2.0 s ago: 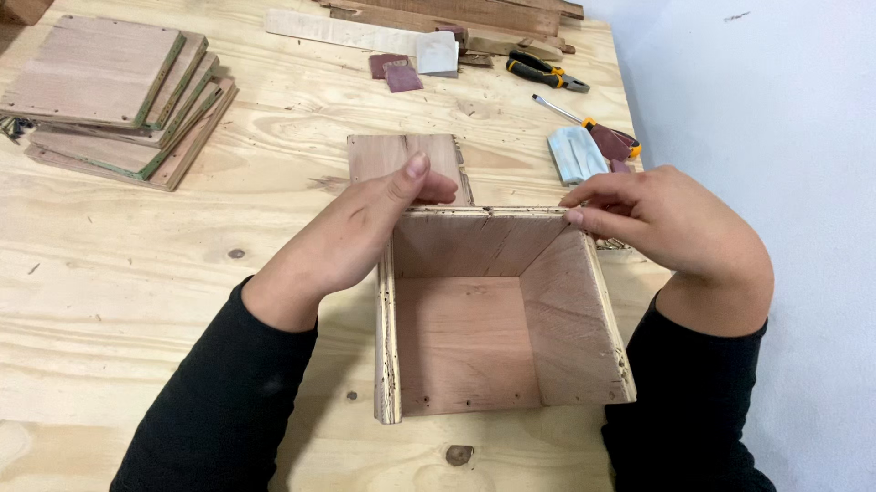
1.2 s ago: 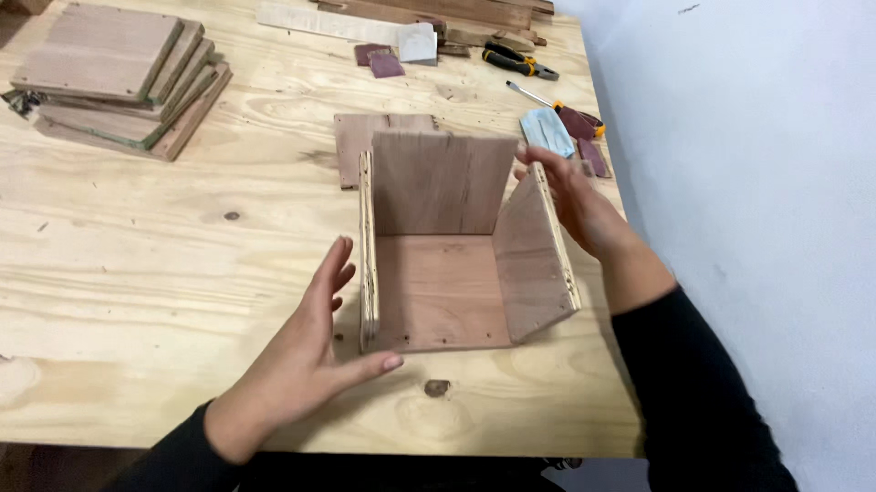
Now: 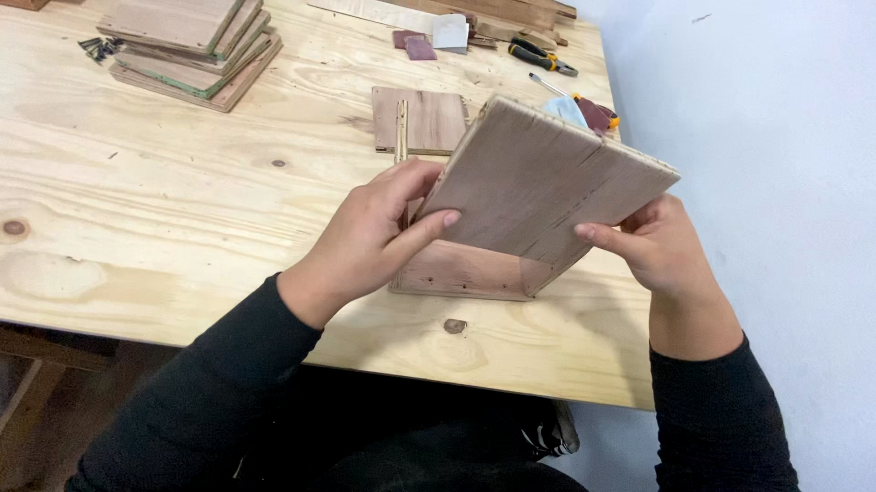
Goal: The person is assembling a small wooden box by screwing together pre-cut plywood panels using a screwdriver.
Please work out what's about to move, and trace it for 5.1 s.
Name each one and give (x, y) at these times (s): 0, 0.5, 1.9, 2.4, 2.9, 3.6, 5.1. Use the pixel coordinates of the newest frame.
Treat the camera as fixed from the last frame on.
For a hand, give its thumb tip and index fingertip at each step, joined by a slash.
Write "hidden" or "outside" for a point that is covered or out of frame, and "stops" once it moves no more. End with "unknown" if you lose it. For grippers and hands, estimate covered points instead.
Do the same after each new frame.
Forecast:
U-shaped plywood box frame: (465, 271) (465, 271) (465, 271) (465, 271) (465, 271) (465, 271) (491, 211)
square plywood panel: (541, 184) (486, 251) (477, 250) (479, 252) (479, 257) (479, 250) (502, 239)
left hand: (456, 216)/(438, 171) (437, 278)/(446, 220) (447, 233)/(460, 219) (458, 243)/(447, 231) (475, 242)/(442, 233) (467, 238)/(445, 227) (411, 201)/(491, 210)
right hand: (585, 228)/(585, 199) (538, 245)/(536, 219) (524, 253)/(524, 230) (504, 264)/(529, 236) (506, 270)/(543, 239) (505, 256)/(507, 222) (563, 221)/(557, 219)

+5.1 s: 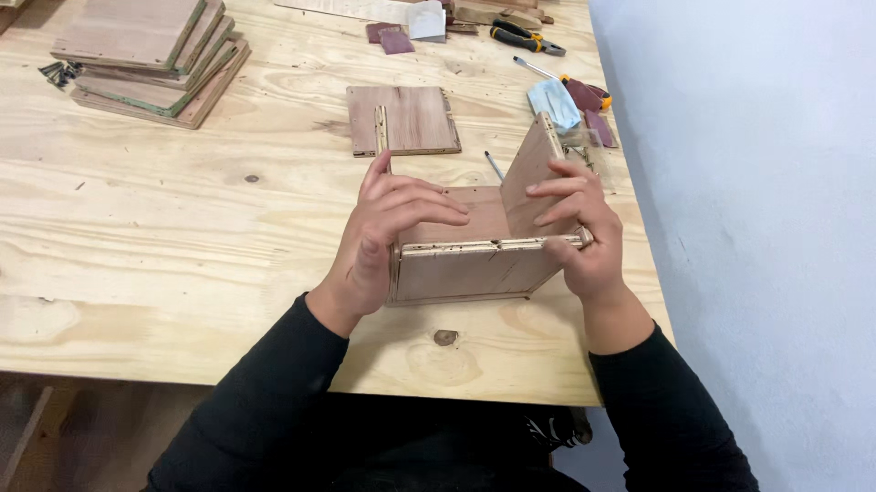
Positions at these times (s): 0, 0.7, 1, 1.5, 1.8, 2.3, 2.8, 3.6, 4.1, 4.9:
U-shaped plywood box frame: (476, 219) (483, 214) (465, 201) (443, 188) stops
square plywood panel: (472, 271) (478, 270) (449, 249) (422, 234) stops
yellow-handled screwdriver: (494, 165) (494, 165) (494, 165) (494, 165) (494, 165) (494, 165) (494, 165) (494, 165) (494, 165) (525, 207)
left hand: (364, 241)/(466, 229) (432, 251)/(471, 239) (432, 177)/(431, 185) (399, 151)/(383, 178) (407, 165)/(384, 197) (401, 168)/(385, 200) (398, 168)/(389, 200) (398, 171)/(382, 203) (393, 170)/(370, 207) (395, 167)/(367, 206)
right hand: (548, 232)/(544, 228) (523, 247)/(555, 247) (483, 250)/(526, 203) (515, 249)/(530, 155) (596, 164)/(601, 149) (584, 147)/(582, 145) (520, 261)/(532, 256) (513, 275)/(537, 243) (508, 275)/(529, 263) (527, 240)/(549, 246)

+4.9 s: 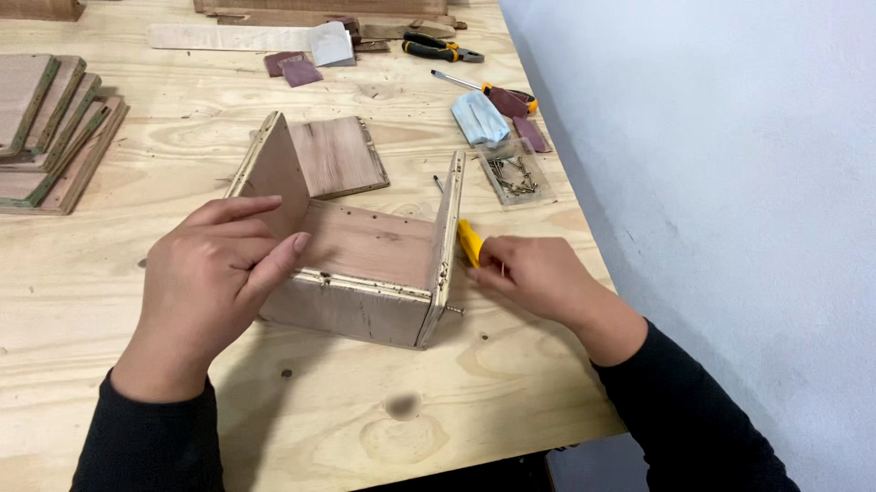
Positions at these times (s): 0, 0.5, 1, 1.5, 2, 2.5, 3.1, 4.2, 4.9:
yellow-handled screwdriver: (465, 232) (471, 221) (576, 341) (567, 345) (563, 337) (554, 329) (551, 328) (553, 329) (580, 328)
left hand: (297, 237)/(274, 284) (297, 233)/(282, 271) (301, 234)/(284, 274) (300, 233)/(281, 277) (304, 236)/(290, 272) (305, 233)/(288, 266) (307, 234)/(292, 276) (305, 233)/(280, 278) (297, 230)/(262, 283)
right hand: (470, 276)/(494, 277) (484, 237)/(502, 238) (592, 356)/(611, 329) (586, 355)/(609, 332) (591, 360)/(583, 336) (579, 318)/(571, 318) (568, 337)/(564, 332) (570, 312)/(558, 307) (565, 331)/(569, 309)

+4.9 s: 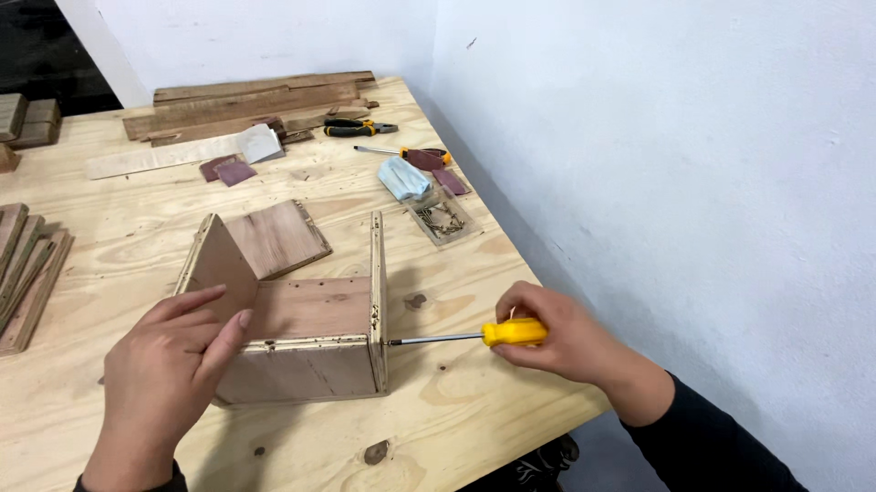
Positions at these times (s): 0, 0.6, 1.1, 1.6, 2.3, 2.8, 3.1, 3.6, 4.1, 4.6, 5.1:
U-shaped plywood box frame: (312, 309) (311, 309) (314, 311) (312, 312) (313, 313) (305, 303) (308, 300) (303, 300) (291, 302) (292, 305) (300, 304)
square plywood panel: (298, 372) (302, 371) (302, 371) (301, 371) (302, 372) (273, 375) (274, 369) (270, 373) stops
yellow-handled screwdriver: (482, 335) (483, 333) (476, 333) (472, 331) (473, 331) (478, 297) (449, 303) stops
left hand: (241, 313)/(216, 370) (244, 314)/(219, 373) (249, 315)/(231, 367) (254, 315)/(235, 362) (255, 311)/(231, 361) (366, 360)/(364, 339) (367, 357)/(366, 341) (367, 355)/(361, 348) (366, 352)/(355, 349) (357, 363)/(352, 348) (353, 366)/(354, 343)
right hand: (495, 344)/(495, 324) (501, 340)/(502, 315) (493, 337)/(500, 338) (490, 329)/(488, 319) (490, 322)/(489, 340) (489, 305)/(488, 301) (467, 316)/(466, 294) (436, 225)/(438, 223) (440, 222)/(444, 221) (420, 367)/(413, 359) (407, 365)/(403, 365)

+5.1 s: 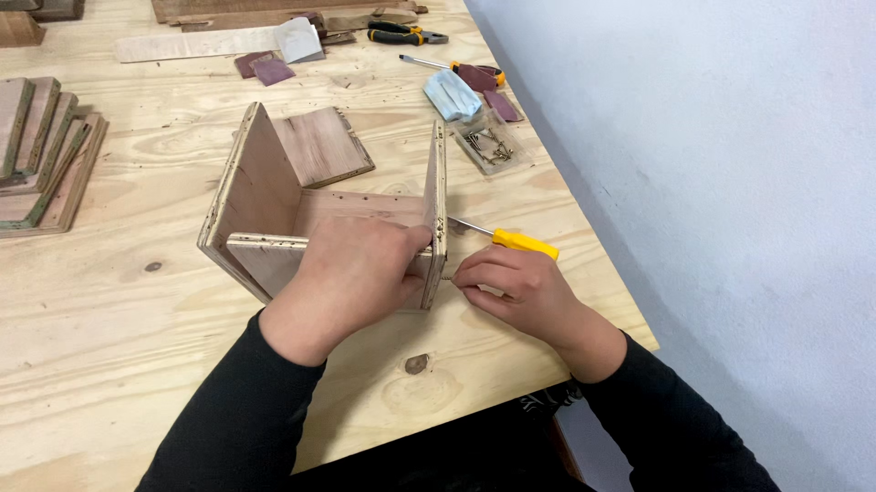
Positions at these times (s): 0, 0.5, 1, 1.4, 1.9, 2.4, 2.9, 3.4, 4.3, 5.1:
yellow-handled screwdriver: (497, 236) (497, 236) (498, 234) (526, 239) (548, 290) (552, 291) (548, 294) (549, 273) (540, 284) (542, 290)
right hand: (460, 286)/(457, 284) (448, 286)/(448, 275) (475, 245)/(474, 228) (534, 254)/(537, 237) (562, 298)/(561, 275) (564, 297)/(564, 280) (557, 296)/(558, 277) (558, 280)/(558, 258) (546, 271)/(548, 276) (554, 288)/(551, 297)

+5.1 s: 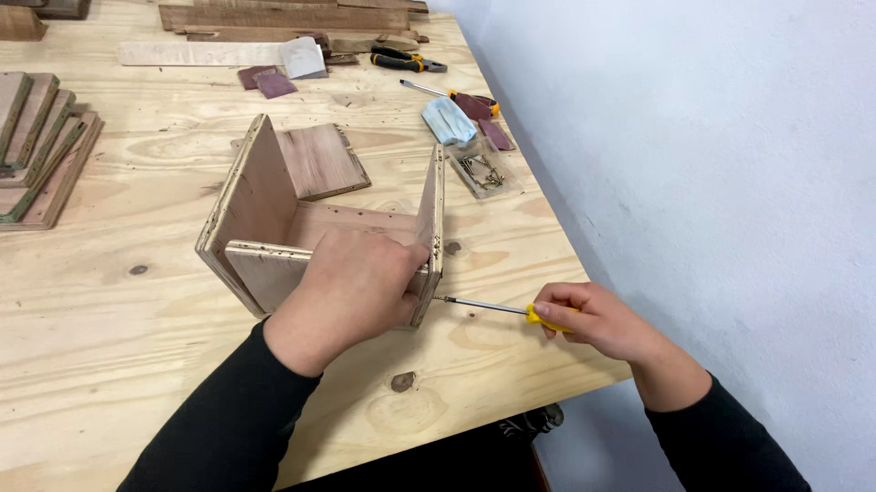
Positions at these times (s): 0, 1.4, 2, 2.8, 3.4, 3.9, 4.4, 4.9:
right hand: (541, 312)/(537, 320) (545, 318)/(545, 297) (546, 301)/(541, 305) (568, 325)/(555, 295) (543, 305)/(530, 305) (546, 314)/(533, 302) (555, 315)/(545, 299) (541, 344)/(530, 328)

